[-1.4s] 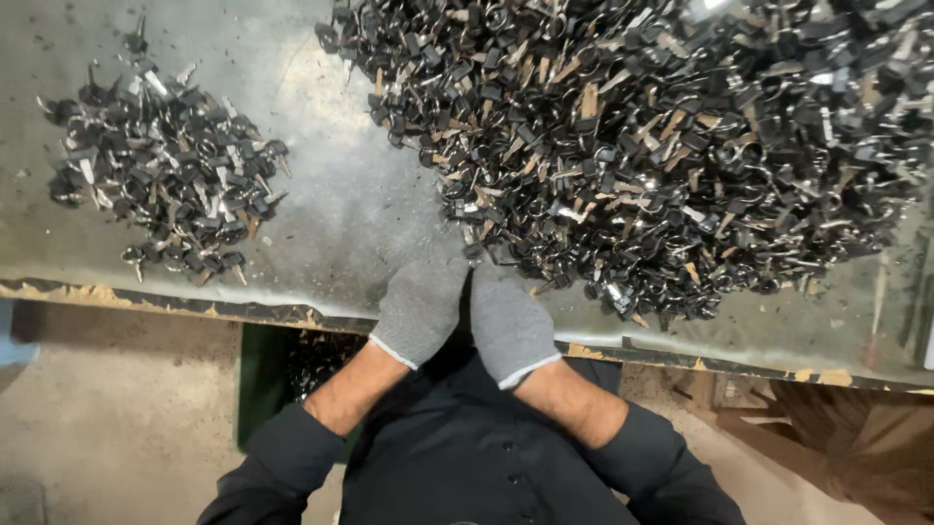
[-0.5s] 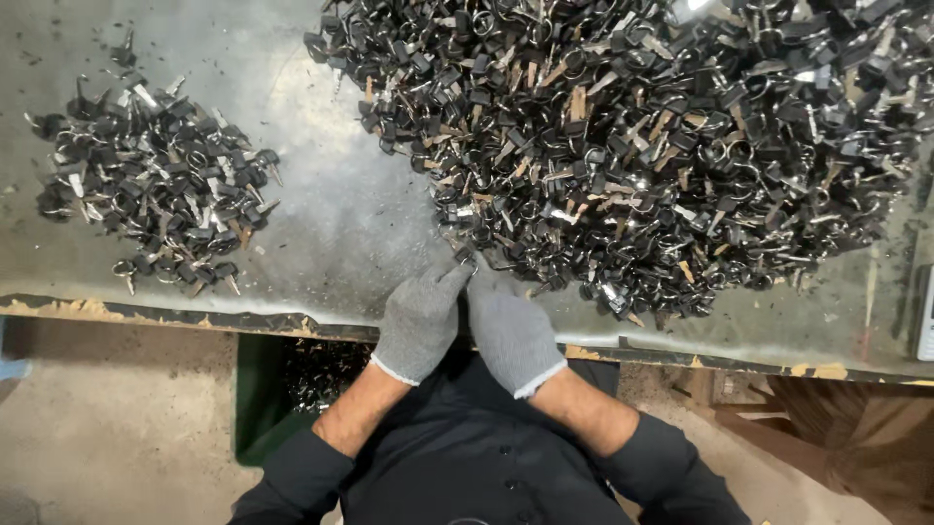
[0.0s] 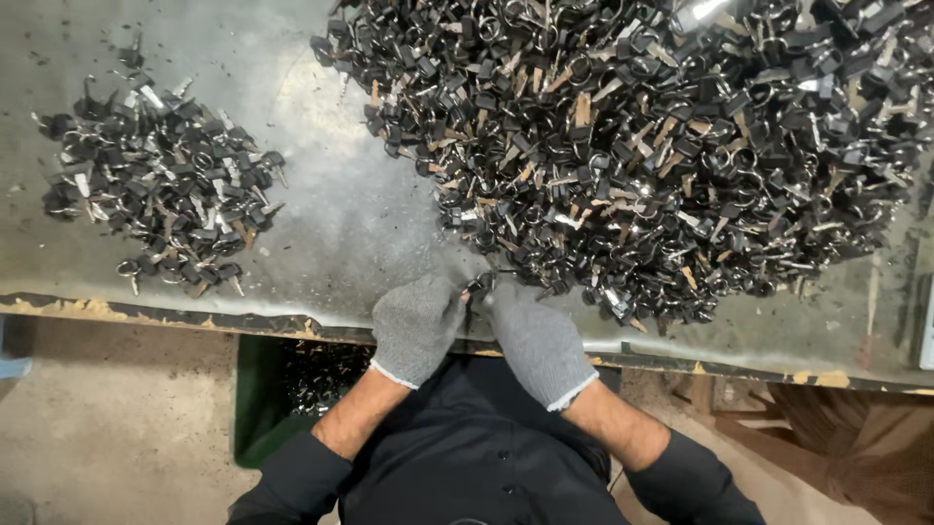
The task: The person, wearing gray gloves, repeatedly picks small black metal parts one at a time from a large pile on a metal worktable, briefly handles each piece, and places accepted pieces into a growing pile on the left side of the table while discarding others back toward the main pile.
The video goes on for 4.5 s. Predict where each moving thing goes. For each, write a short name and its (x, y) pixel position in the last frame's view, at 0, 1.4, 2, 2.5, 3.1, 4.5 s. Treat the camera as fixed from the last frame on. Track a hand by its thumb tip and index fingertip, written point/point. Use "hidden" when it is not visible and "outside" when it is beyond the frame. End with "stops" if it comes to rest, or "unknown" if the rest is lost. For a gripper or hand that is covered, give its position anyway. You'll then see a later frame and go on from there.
black-headed keys on a ring: (479, 284) (488, 275) (291, 197) stops
left hand: (462, 301)/(452, 301) (467, 290)/(482, 271) (479, 282)/(495, 275) (466, 290)/(461, 249) (452, 291)/(453, 275) (449, 281)/(458, 254)
right hand: (501, 314)/(508, 299) (498, 300)/(508, 285) (494, 314)/(515, 303) (494, 325)/(497, 298) (477, 307)/(483, 269) (483, 291)/(487, 266)

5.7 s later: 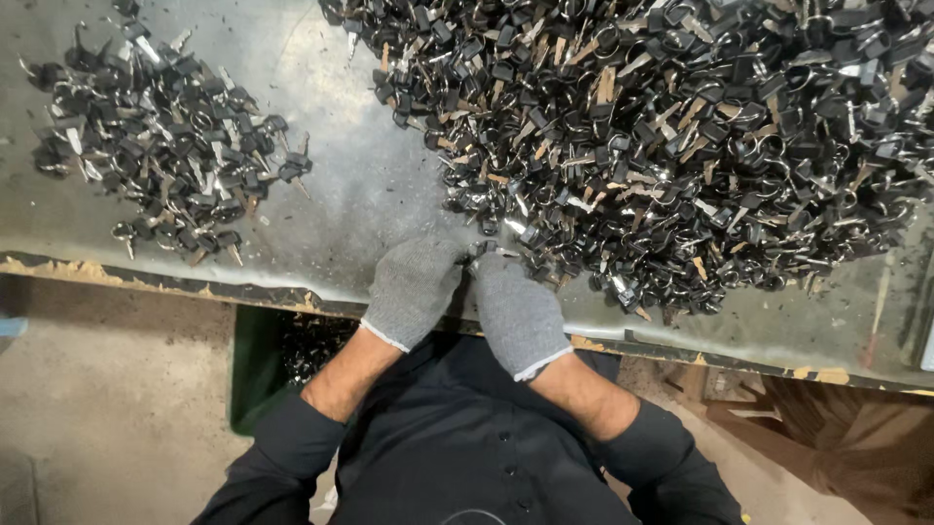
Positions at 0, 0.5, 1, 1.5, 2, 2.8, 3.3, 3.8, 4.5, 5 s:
black-headed keys on a ring: (477, 251) (479, 244) (473, 255) (459, 258) hidden hidden hidden hidden hidden hidden
black-headed keys on a ring: hidden hidden hidden hidden (372, 182) (467, 247) (393, 250) (283, 164) stops
left hand: (458, 267)/(463, 251) (452, 269)/(459, 252) (450, 275)/(449, 268) (437, 271)/(430, 265) (415, 213)/(387, 230) (452, 270)/(451, 247) (412, 234)/(409, 242) (461, 255)/(448, 202) (442, 261)/(450, 246) (442, 264)/(458, 238)
right hand: (491, 281)/(500, 265) (489, 280)/(494, 261) (485, 287)/(500, 259) (472, 292)/(490, 277) (456, 293)/(474, 268) (489, 283)/(491, 246) (471, 285)/(484, 252) (474, 307)/(485, 256) (475, 268)/(487, 254) (480, 269)/(492, 260)

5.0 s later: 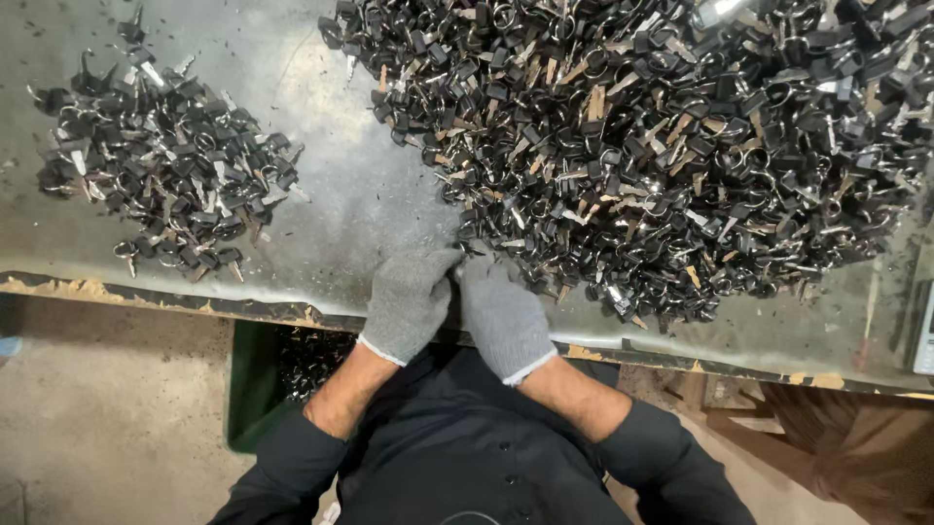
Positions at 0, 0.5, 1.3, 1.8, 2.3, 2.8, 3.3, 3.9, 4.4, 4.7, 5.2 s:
black-headed keys on a ring: (464, 255) (466, 266) (457, 256) (485, 269) (434, 257) (443, 253) (481, 271) hidden hidden hidden hidden
left hand: (440, 277)/(455, 252) (449, 282)/(435, 280) (462, 269)/(456, 240) (471, 280)/(489, 257) (448, 279)/(430, 228) (455, 262)/(441, 234) (460, 254)/(468, 250) (456, 280)/(455, 225) (455, 277)/(461, 252) (461, 271)/(465, 256) (463, 273)/(470, 248)
right hand: (477, 282)/(489, 273) (484, 301)/(491, 263) (459, 318)/(471, 285) (501, 293)/(520, 283) (475, 323)/(486, 270) (471, 319)/(475, 251) (497, 294)/(511, 273) (486, 300)/(500, 261) (479, 286)/(494, 271) (497, 282)/(500, 270) (487, 284)/(501, 277)

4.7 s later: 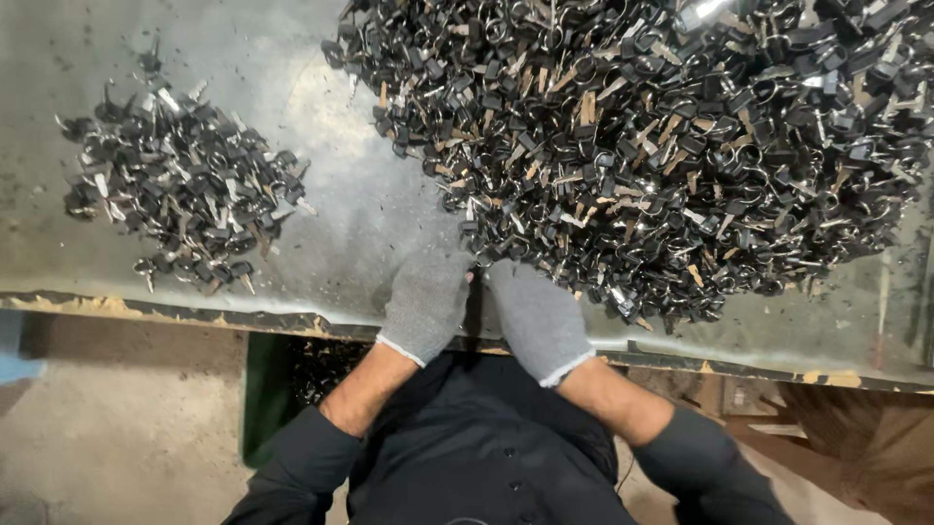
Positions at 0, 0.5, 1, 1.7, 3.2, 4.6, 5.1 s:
left hand: (465, 279)/(469, 264) (467, 281)/(473, 256) (460, 285)/(465, 263) (466, 283)/(467, 276) (463, 286)/(464, 248) (470, 292)/(460, 292) (468, 291)/(465, 275)

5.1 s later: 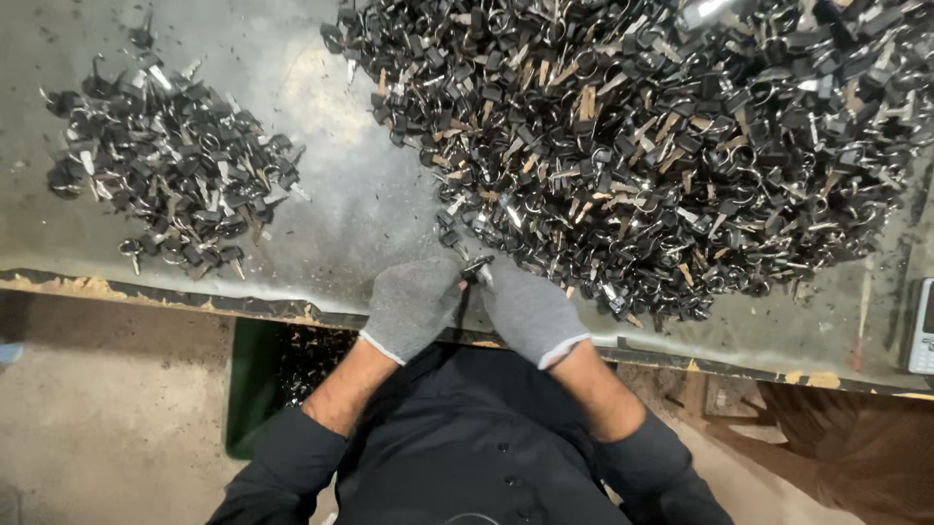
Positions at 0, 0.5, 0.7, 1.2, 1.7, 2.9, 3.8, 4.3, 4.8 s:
black-headed keys on a ring: (473, 265) (275, 217) stops
left hand: (461, 284)/(459, 268) (465, 243)/(454, 228) (460, 269)/(461, 225) (454, 274)/(440, 248) (449, 276)/(453, 258) (451, 274)/(456, 260) (451, 274)/(454, 261) (449, 277)/(456, 265) (447, 276)/(453, 247)

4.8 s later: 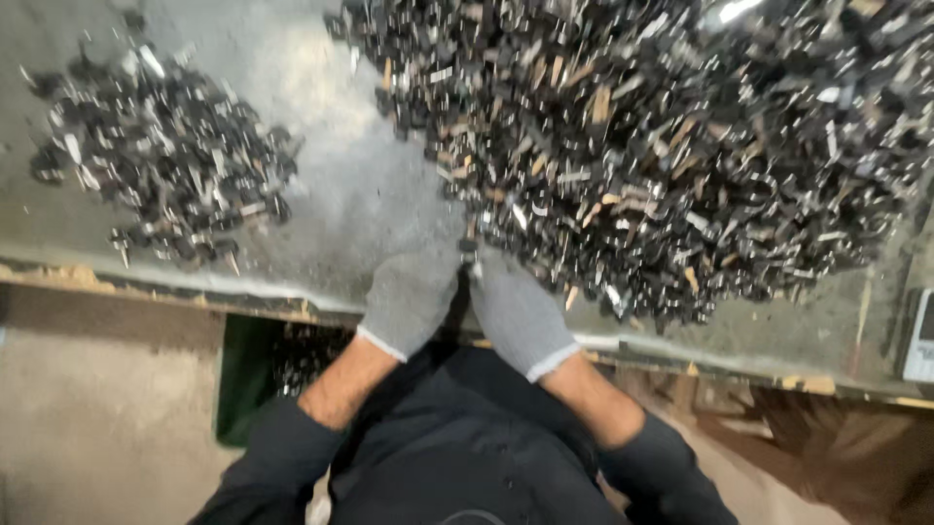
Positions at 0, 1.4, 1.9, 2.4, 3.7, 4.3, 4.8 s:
left hand: (448, 274)/(455, 244) (454, 281)/(451, 270) (453, 288)/(455, 270) (453, 280)/(460, 258) (452, 276)/(462, 252) (452, 272)/(471, 240) (445, 279)/(460, 251)

